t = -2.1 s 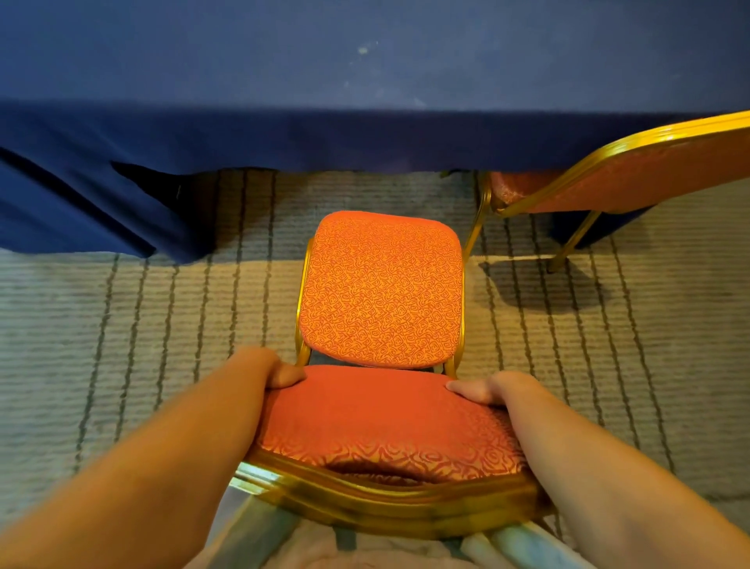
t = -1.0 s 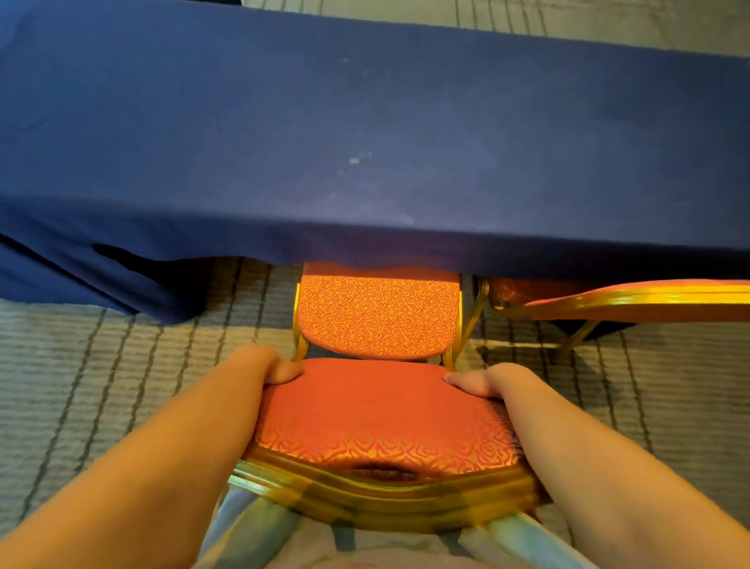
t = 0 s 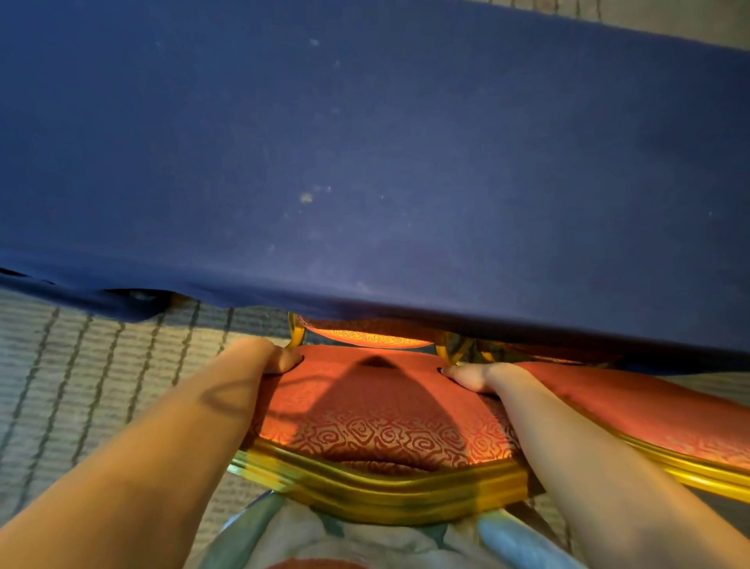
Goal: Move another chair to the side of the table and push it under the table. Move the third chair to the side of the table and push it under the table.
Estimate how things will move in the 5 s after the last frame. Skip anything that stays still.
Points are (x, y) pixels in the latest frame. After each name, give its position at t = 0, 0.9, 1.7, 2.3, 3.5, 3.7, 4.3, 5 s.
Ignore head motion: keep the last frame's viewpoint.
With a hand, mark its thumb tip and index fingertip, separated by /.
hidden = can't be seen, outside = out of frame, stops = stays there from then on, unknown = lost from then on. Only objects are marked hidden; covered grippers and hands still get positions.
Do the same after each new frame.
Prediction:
orange banquet chair with gold frame: (377, 381) (377, 379) (329, 512) (312, 568) hidden hidden hidden hidden
left hand: (303, 349)/(277, 356) (319, 347)/(293, 345) (344, 452)/(372, 418) outside outside outside outside outside
right hand: (441, 364)/(455, 369) (435, 366)/(458, 367) (440, 466)/(458, 424) outside outside outside outside outside

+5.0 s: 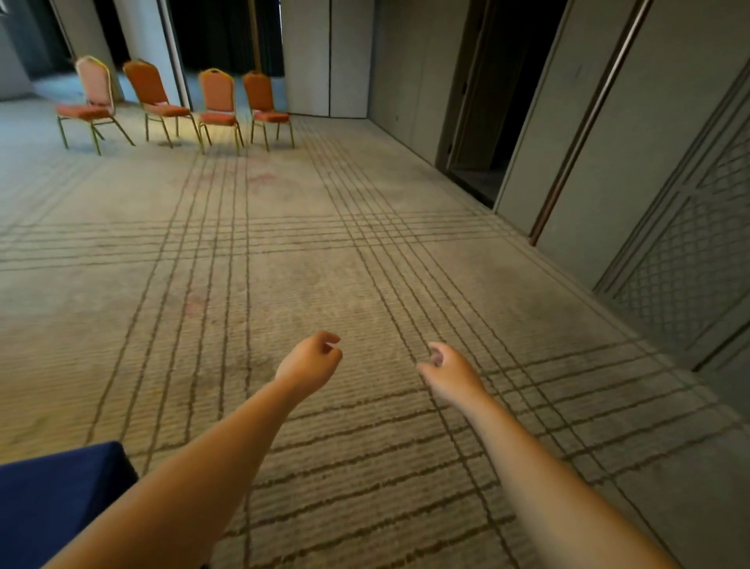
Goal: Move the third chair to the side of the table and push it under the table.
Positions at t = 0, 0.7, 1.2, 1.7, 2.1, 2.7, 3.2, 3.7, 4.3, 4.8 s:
left hand: (338, 346)/(337, 337) (316, 203)/(313, 203) (293, 167)/(290, 168) (276, 143)/(274, 146) (268, 118)/(267, 121) (260, 105)/(258, 108) (252, 100)/(250, 102) (244, 88)/(243, 90) (234, 80)/(232, 81) (229, 77)/(228, 79)
right hand: (416, 361)/(425, 345) (358, 207)/(363, 204) (324, 170)/(328, 169) (303, 148)/(307, 148) (291, 125)/(294, 125) (281, 110)/(285, 111) (270, 104)/(273, 106) (260, 92)/(262, 93) (250, 83)/(252, 84) (243, 79)/(245, 80)

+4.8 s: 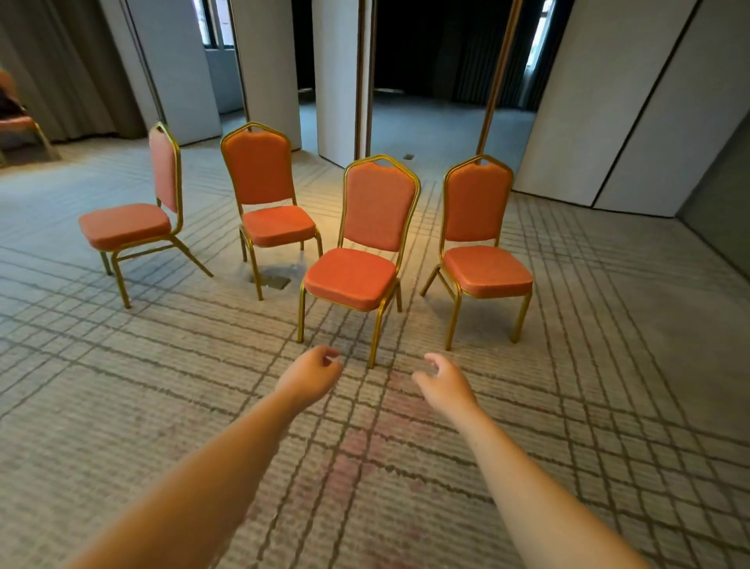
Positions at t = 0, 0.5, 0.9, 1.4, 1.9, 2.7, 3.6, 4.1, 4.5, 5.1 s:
left hand: (340, 357)/(336, 351) (345, 273)/(340, 274) (347, 232)/(343, 236) (344, 222)/(339, 227) (336, 230)/(332, 236) (339, 252)/(337, 260) (326, 282)/(324, 293) (319, 283)/(329, 297) (318, 283)/(328, 302) (320, 275)/(329, 296)
right hand: (413, 368)/(424, 353) (394, 273)/(401, 269) (380, 228)/(386, 227) (369, 210)/(368, 211) (357, 217)/(355, 219) (351, 233)/(345, 237) (353, 246)/(349, 245) (353, 247)/(355, 255) (352, 248)/(355, 259) (349, 239)/(353, 250)

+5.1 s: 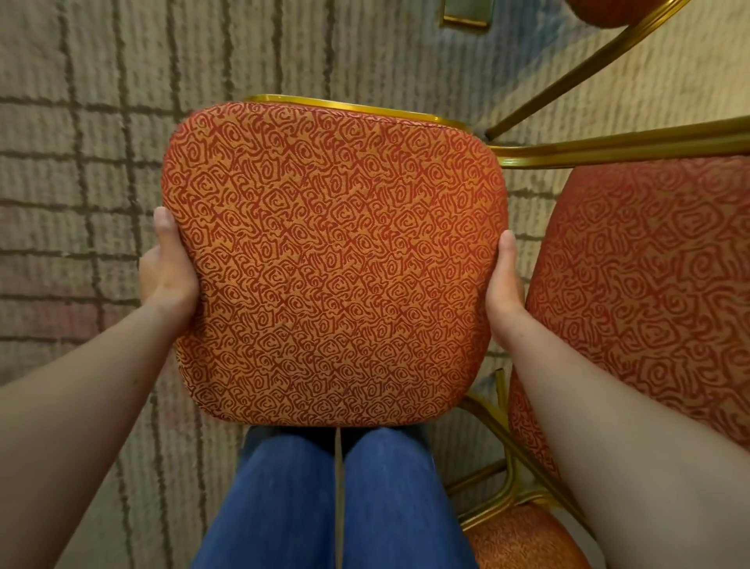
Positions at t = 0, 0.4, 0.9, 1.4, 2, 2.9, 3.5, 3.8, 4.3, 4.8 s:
orange banquet chair with gold frame: (393, 267) (402, 292) (488, 431) outside hidden hidden hidden hidden hidden hidden
left hand: (156, 206)/(185, 246) outside/(69, 277) unknown
right hand: (504, 230)/(469, 250) (579, 209)/(514, 254) outside/(712, 191) unknown

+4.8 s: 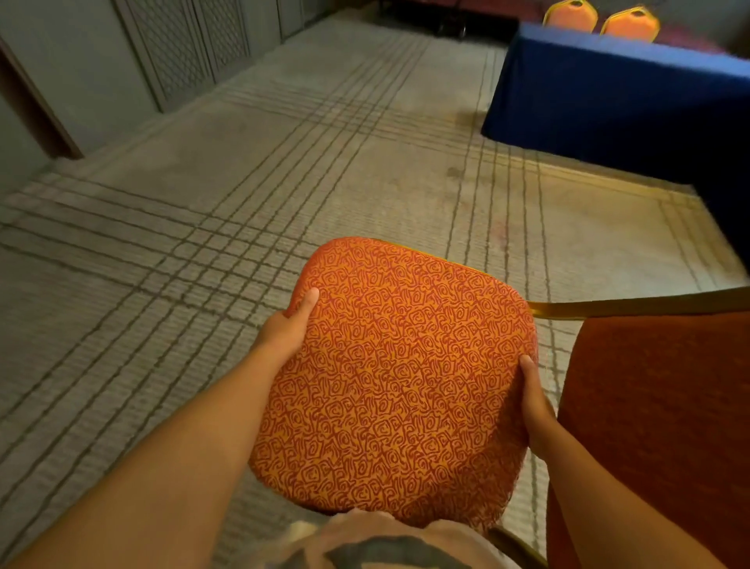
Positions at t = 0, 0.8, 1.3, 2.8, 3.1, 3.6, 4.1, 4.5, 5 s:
orange banquet chair with gold frame: (445, 387) (393, 178) (404, 122) (429, 37) (433, 30) (435, 16) (439, 6) (444, 1) outside
left hand: (314, 289)/(303, 321) (312, 113)/(307, 146) (340, 73)/(334, 105) outside/(389, 25) outside/(393, 22) outside/(400, 8) outside outside outside
right hand: (521, 357)/(502, 373) (439, 161)/(436, 183) (440, 107)/(437, 129) (453, 35)/(450, 53) (455, 27)/(451, 42) (454, 14)/(452, 28) (456, 3)/(456, 19) outside/(458, 11) outside/(466, 3)

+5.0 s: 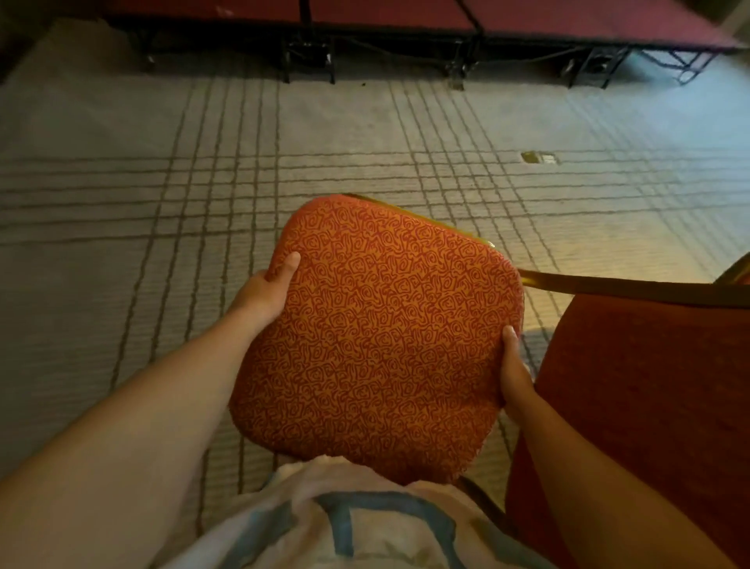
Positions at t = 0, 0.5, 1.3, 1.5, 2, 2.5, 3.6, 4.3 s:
orange banquet chair with gold frame: (431, 346) (484, 214) (589, 139) (628, 118) (694, 116) outside outside outside
left hand: (295, 251)/(287, 280) (399, 126)/(381, 160) (549, 62)/(529, 90) (603, 39)/(583, 65) (685, 46)/(654, 75) outside/(725, 82) outside outside
right hand: (507, 325)/(493, 339) (545, 211)/(531, 240) (638, 149)/(620, 173) (678, 131)/(653, 158) (740, 130)/(708, 150) outside outside outside

